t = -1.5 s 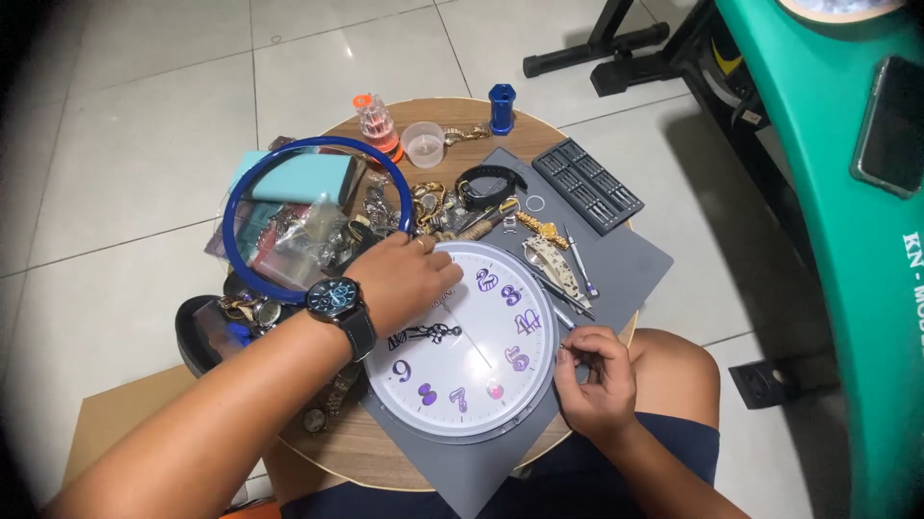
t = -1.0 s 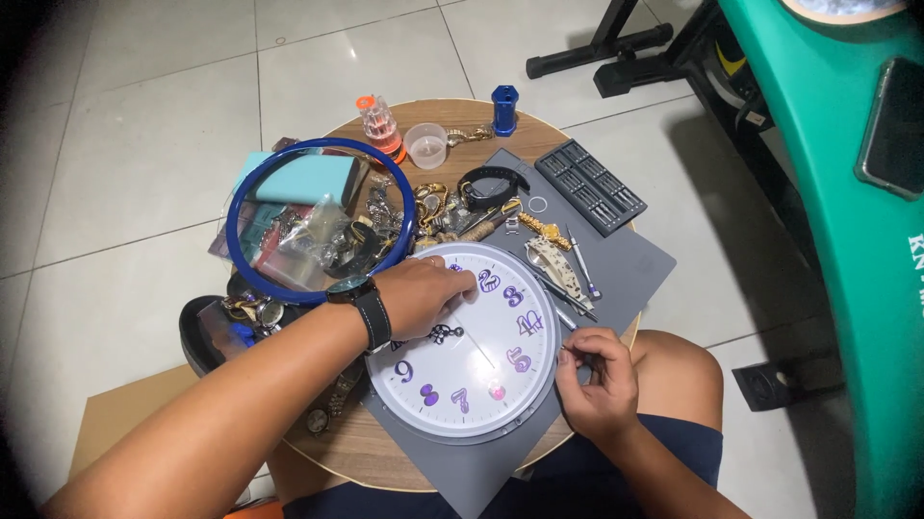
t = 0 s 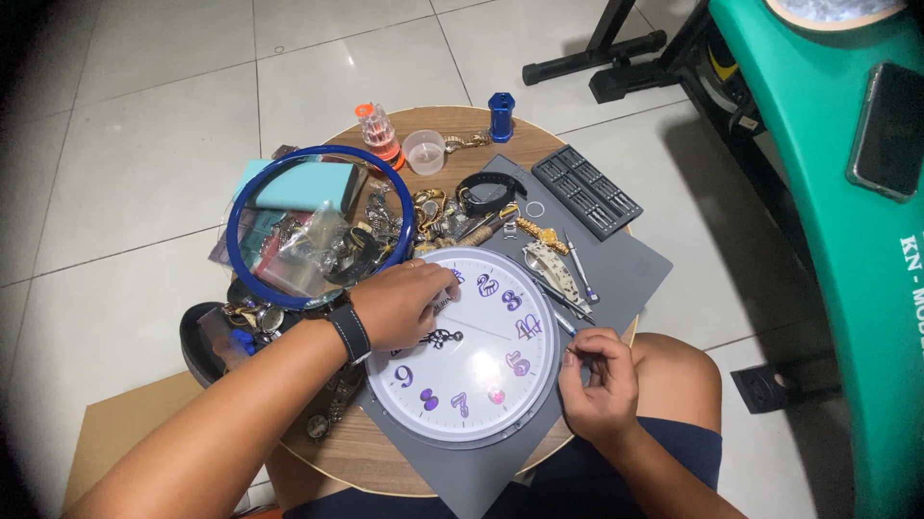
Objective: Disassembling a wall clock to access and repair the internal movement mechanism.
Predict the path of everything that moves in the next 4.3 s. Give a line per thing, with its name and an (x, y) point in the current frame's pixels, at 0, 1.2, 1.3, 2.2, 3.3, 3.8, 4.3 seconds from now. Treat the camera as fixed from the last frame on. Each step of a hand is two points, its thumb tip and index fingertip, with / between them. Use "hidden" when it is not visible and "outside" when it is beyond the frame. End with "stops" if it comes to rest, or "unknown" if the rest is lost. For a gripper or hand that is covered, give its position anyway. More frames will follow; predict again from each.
thin clock second hand: (474, 327) (471, 332) (472, 333) (415, 306) (429, 358) (440, 350) (460, 354)
left hand: (426, 313)/(451, 301) (434, 314)/(451, 313) (434, 311)/(450, 314) (400, 291)/(408, 283) (431, 367)/(432, 332) (437, 364)/(444, 340) (449, 370)/(455, 356)
right hand: (571, 356)/(580, 346) (564, 357)/(578, 347) (563, 358)/(578, 348) (584, 345)/(570, 338) (482, 348)/(482, 325) (455, 365)/(454, 361) (464, 363)/(465, 358)

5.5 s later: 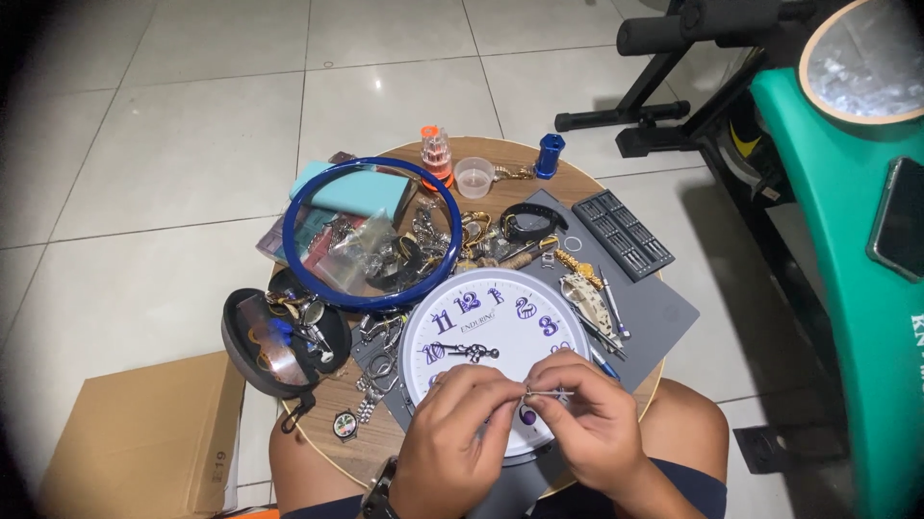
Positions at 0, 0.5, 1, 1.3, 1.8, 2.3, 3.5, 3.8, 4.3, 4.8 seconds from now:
thin clock second hand: (534, 394) (545, 406) (552, 423) (549, 424) (527, 414) (528, 419) (530, 425) (528, 430) stops
left hand: (507, 401)/(522, 390) (518, 405)/(531, 401) (529, 415)/(540, 417) (536, 430)/(542, 413) (534, 440)/(534, 417) (531, 445)/(541, 427) (521, 431)/(527, 415) (514, 435)/(523, 412) stops
right hand: (533, 397)/(535, 390) (542, 409)/(544, 404) (549, 429)/(554, 418) (551, 430)/(556, 424) (546, 435)/(544, 426) (548, 439)/(550, 431) (531, 433)/(539, 427) stops

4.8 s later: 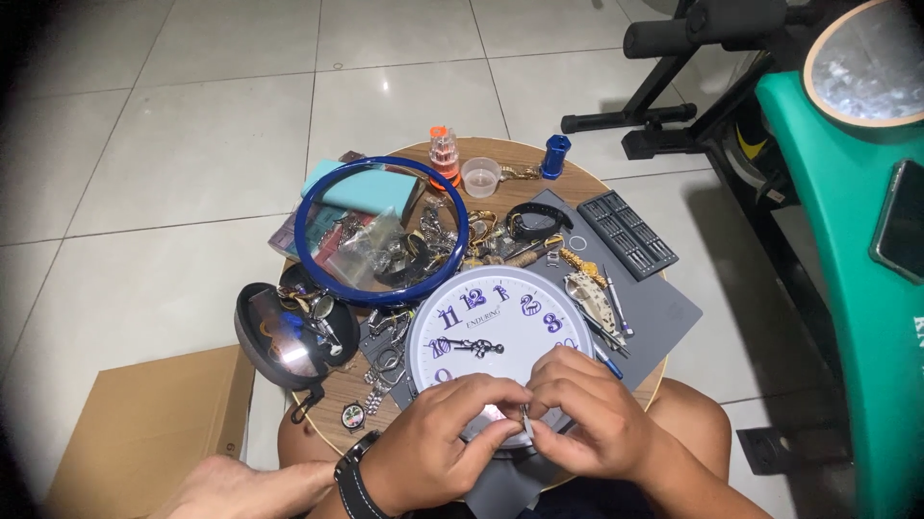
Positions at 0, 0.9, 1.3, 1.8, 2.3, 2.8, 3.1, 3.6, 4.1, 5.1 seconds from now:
thin clock second hand: (525, 418) (518, 412) (524, 417) (526, 419) (520, 389) (512, 365) (524, 356) (520, 368) (503, 360) hidden
left hand: (512, 422)/(525, 401) (503, 416)/(519, 394) (507, 422)/(523, 402) (512, 421)/(532, 402) (504, 403)/(511, 373) (499, 380)/(515, 352) (497, 374)/(501, 351) (492, 384)/(511, 374) (504, 387)/(511, 375) unknown
right hand: (527, 423)/(535, 415) (526, 417)/(531, 415) (529, 421)/(540, 420) (528, 415)/(537, 412) (527, 395)/(530, 392) (515, 372)/(526, 375) (534, 351)/(539, 354) (538, 400)/(531, 382) (528, 386)/(523, 379) unknown

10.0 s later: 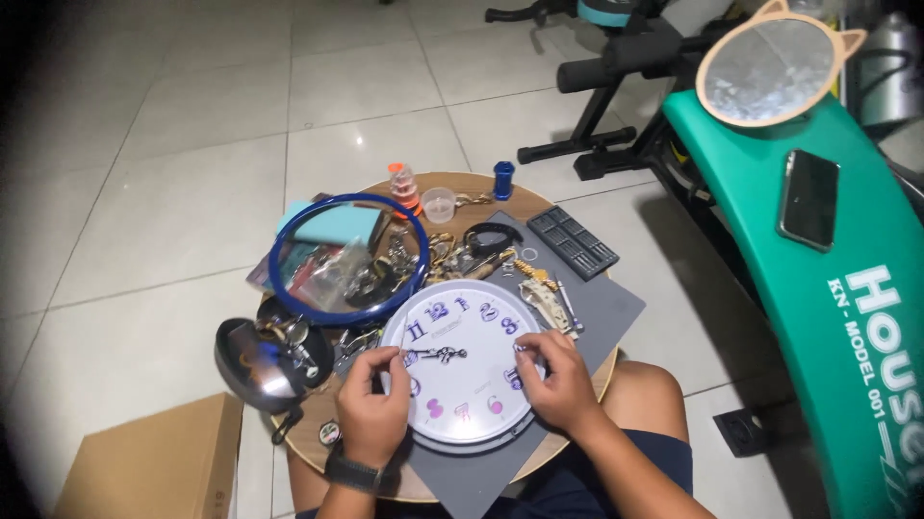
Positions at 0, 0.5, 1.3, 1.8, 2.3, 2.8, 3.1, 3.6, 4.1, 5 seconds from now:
white wall clock with purple numerals: (462, 365) (462, 365) (462, 365) (462, 365) (462, 365) (462, 365) (465, 364) (481, 396) (470, 413) (470, 412)
thin clock second hand: (403, 332) (555, 254) hidden hidden hidden hidden hidden hidden hidden hidden
ornate black hour and minute hands: (439, 353) (439, 353) (439, 353) (440, 356) (497, 306) (546, 263) stops
left hand: (398, 359)/(399, 352) (530, 266)/(538, 268) (413, 416)/(417, 386) (428, 419)/(426, 387) (424, 420)/(427, 390) (417, 420)/(414, 403) (401, 415)/(397, 401) (465, 422)/(466, 394) (464, 421)/(482, 417) (472, 400)/(482, 394)
right hand: (522, 356)/(517, 346) (525, 354)/(520, 344) (486, 374)/(486, 351) (458, 363)/(458, 351) (485, 329)/(481, 326) (545, 292)/(547, 268) (528, 367)/(548, 329) (563, 395)/(570, 357) (545, 400)/(545, 364) (543, 386)/(540, 357)

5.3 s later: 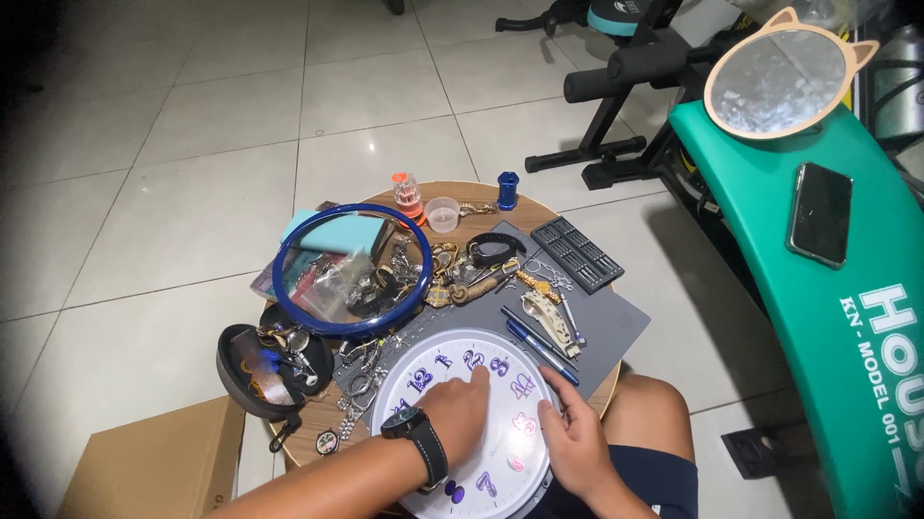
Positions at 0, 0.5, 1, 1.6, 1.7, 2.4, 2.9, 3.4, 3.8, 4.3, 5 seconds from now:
left hand: (465, 414)/(478, 395) (478, 423)/(482, 417) (471, 420)/(480, 411) (476, 425)/(484, 419) (480, 429)/(483, 421) (459, 426)/(495, 401) (472, 421)/(488, 409) (475, 434)/(489, 402) (481, 436)/(489, 415) (500, 451)/(511, 369) (497, 486)/(501, 381)

